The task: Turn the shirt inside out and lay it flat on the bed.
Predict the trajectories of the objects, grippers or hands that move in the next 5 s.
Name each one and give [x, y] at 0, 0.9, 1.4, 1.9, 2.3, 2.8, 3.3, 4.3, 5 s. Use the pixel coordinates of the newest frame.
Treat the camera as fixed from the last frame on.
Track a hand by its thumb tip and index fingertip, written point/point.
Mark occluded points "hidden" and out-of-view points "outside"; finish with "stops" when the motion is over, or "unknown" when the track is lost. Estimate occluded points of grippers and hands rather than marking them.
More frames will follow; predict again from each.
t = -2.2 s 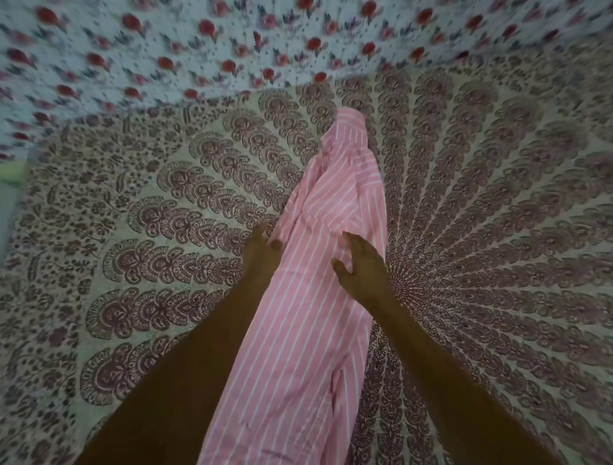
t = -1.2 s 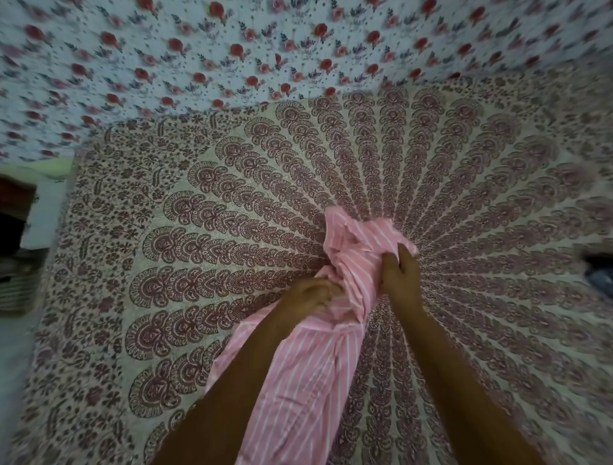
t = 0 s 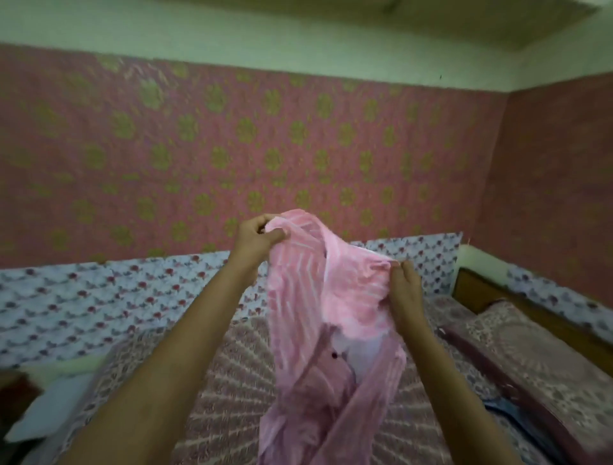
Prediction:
pink striped shirt: [330, 374] [287, 438] [287, 380] [321, 361] [319, 406] [318, 415] [304, 415] [306, 414] [292, 408]
left hand: [286, 233]/[288, 224] [242, 179]/[236, 191] [290, 258]/[272, 255] [308, 298]/[307, 288] [291, 387]/[291, 378] [259, 412]/[253, 421] [260, 404]/[261, 401] [215, 400]/[211, 398] [130, 454]/[134, 453]
right hand: [390, 260]/[382, 267] [404, 211]/[418, 239] [383, 278]/[388, 293] [356, 307]/[359, 300] [329, 393]/[329, 389] [306, 432]/[309, 437] [308, 430]/[309, 437] [313, 459]/[326, 453] [218, 443]/[220, 442]

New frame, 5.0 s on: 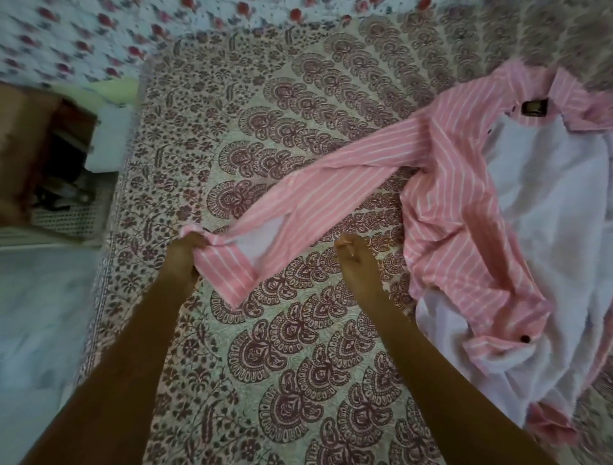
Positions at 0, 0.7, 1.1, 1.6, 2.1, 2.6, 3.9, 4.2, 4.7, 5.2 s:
pink striped shirt: [503, 225] [488, 237] [485, 234] [481, 240] [482, 238] [496, 226] [489, 253] [484, 255] [487, 263] [478, 269]
left hand: [206, 240]/[211, 243] [250, 296]/[262, 291] [253, 271]/[260, 270] [240, 259]/[244, 269] [182, 262]/[184, 245] [319, 291]/[320, 284] [295, 377]/[316, 351] [310, 375]/[330, 357] [290, 347]/[298, 339] [271, 351]/[280, 347]
right hand: [336, 243]/[336, 237] [318, 274]/[322, 283] [330, 267]/[318, 263] [263, 284]/[267, 293] [243, 306]/[244, 299] [409, 306]/[423, 293] [469, 425]/[444, 372] [436, 424]/[441, 383] [492, 374]/[484, 379] [455, 412]/[454, 425]

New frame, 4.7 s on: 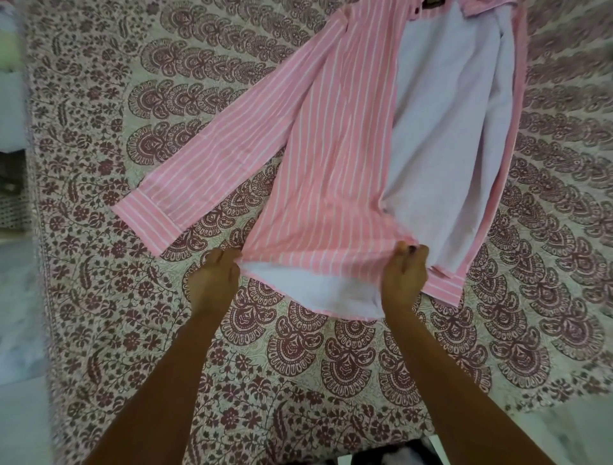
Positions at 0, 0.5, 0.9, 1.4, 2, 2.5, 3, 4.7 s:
pink striped shirt: [385, 149] [385, 160] [383, 166] [408, 161] [435, 150] [408, 152] [407, 154] [394, 170]
left hand: [232, 265]/[239, 256] [218, 273]/[227, 270] [267, 248]/[280, 241] [412, 272]/[419, 248] [404, 258]/[400, 253] [415, 271]/[410, 249] [426, 275]/[435, 260] [335, 228]/[318, 226]
right hand: [401, 244]/[398, 252] [381, 285]/[384, 297] [437, 274]/[474, 277] [566, 259]/[569, 261] outside [515, 244]/[510, 259] [532, 260]/[538, 260] [506, 300]/[514, 297]

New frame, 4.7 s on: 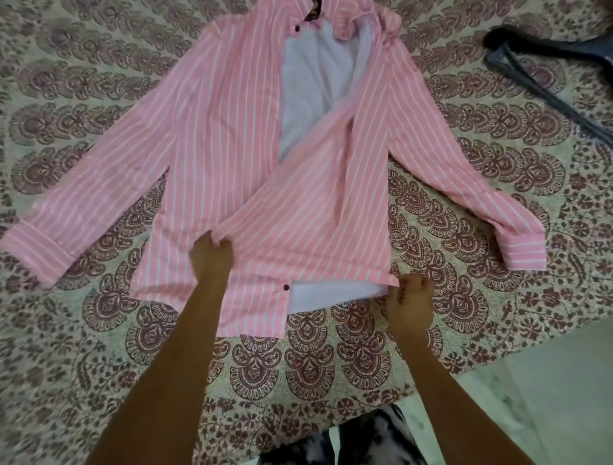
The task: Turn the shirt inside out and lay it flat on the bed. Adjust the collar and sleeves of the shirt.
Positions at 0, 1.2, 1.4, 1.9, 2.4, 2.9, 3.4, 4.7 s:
pink striped shirt: [280, 173] [277, 175] [280, 172] [288, 158] [289, 143] [293, 138] [290, 146] [294, 168]
left hand: [227, 236]/[215, 235] [252, 297]/[233, 296] [262, 203]/[259, 209] [313, 42]/[302, 50] [305, 26]/[300, 22] outside [314, 30]/[298, 17] [207, 37]/[204, 46]
right hand: [393, 286]/[402, 282] [413, 297]/[423, 294] [408, 218]/[415, 213] [414, 126]/[427, 120] [407, 91]/[423, 95] [512, 40]/[512, 53] [429, 48]/[442, 32] [287, 6]/outside

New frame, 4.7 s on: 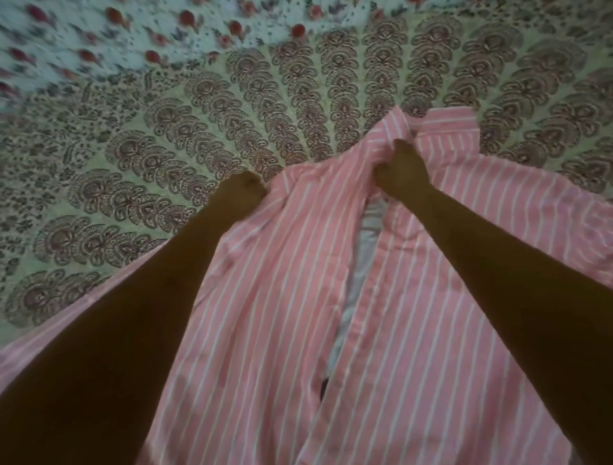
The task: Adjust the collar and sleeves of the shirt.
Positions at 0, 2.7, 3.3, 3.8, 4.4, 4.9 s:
pink striped shirt: [345, 355] [370, 327] [368, 341] [358, 335] [341, 334] [344, 360]
left hand: [270, 185]/[267, 187] [271, 155]/[275, 138] [154, 245]/[130, 237] [73, 260]/[71, 245] outside outside
right hand: [381, 161]/[396, 141] [361, 154]/[372, 118] [289, 260]/[304, 227] [228, 284]/[245, 249] [180, 265]/[183, 258] [209, 306]/[197, 281]

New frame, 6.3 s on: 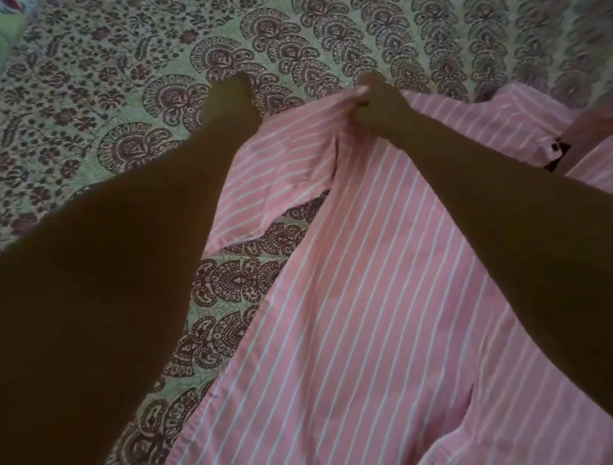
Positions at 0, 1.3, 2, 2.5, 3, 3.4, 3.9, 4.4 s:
pink striped shirt: [484, 316] [473, 393] [471, 367] [477, 365] [507, 388] [498, 364] [476, 377] [484, 404]
left hand: [244, 109]/[247, 93] outside outside outside [517, 337]/[508, 335] [515, 389]/[486, 404] outside outside
right hand: [350, 107]/[353, 89] outside outside outside outside outside outside outside

